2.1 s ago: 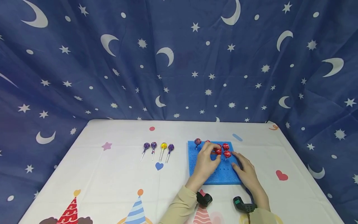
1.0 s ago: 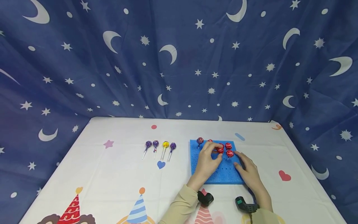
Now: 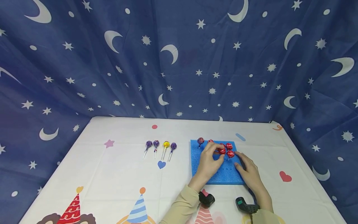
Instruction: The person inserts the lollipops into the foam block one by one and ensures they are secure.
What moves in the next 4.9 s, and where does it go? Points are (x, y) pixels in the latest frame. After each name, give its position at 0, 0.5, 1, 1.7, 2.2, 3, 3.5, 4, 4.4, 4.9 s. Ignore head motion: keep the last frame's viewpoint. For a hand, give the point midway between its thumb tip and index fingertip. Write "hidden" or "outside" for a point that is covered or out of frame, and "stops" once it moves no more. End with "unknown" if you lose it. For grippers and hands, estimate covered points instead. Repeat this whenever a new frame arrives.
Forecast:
left hand: (223, 151) (224, 152) (224, 153) (222, 151) (221, 149) (205, 141) (190, 139) (179, 139) (175, 141) (175, 143)

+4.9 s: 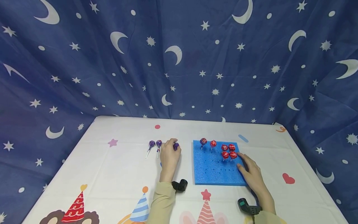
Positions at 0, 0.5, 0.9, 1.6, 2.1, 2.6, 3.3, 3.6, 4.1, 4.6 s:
purple lollipop: (176, 146) (176, 146) (176, 146) (178, 145) (179, 143) (183, 141) (193, 143) (197, 144) (205, 146) (210, 148)
left hand: (177, 143) (177, 145) (178, 146) (179, 144) (181, 142) (184, 141) (194, 142) (198, 143) (206, 146) (212, 149)

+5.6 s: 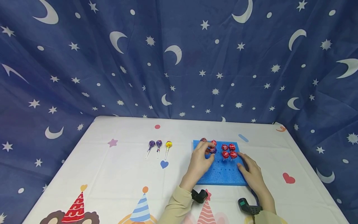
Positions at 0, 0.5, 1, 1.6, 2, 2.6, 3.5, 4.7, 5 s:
left hand: (214, 150) (215, 150) (216, 152) (216, 152) (217, 155) (217, 155) (216, 152) (195, 141) (190, 141)

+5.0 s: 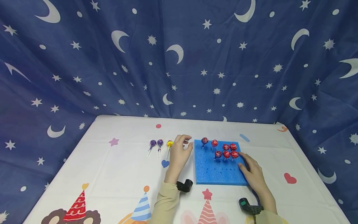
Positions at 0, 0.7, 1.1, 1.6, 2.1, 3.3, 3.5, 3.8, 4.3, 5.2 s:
yellow lollipop: (169, 144) (169, 144) (169, 144) (171, 144) (171, 144) (172, 145) (174, 144) (177, 142) (182, 141) (192, 141)
left hand: (191, 141) (177, 141) (173, 141) (171, 142) (172, 142) (173, 145) (175, 143) (178, 142) (182, 141) (192, 141)

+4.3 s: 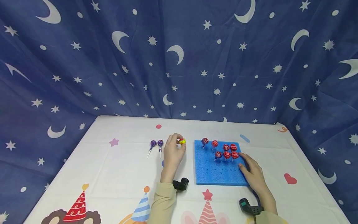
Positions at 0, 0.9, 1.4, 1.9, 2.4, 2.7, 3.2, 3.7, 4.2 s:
yellow lollipop: (182, 141) (192, 141) (198, 144) (205, 147) (207, 149) (208, 150) (209, 150) stops
left hand: (183, 141) (192, 141) (199, 144) (206, 147) (208, 149) (209, 150) (209, 151) stops

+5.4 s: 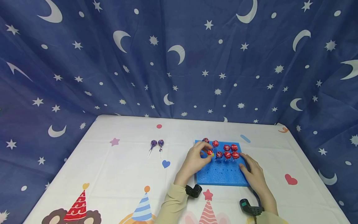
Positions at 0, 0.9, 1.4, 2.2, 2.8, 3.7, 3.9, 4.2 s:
left hand: (211, 152) (207, 146) (195, 141) (168, 139) (162, 140) stops

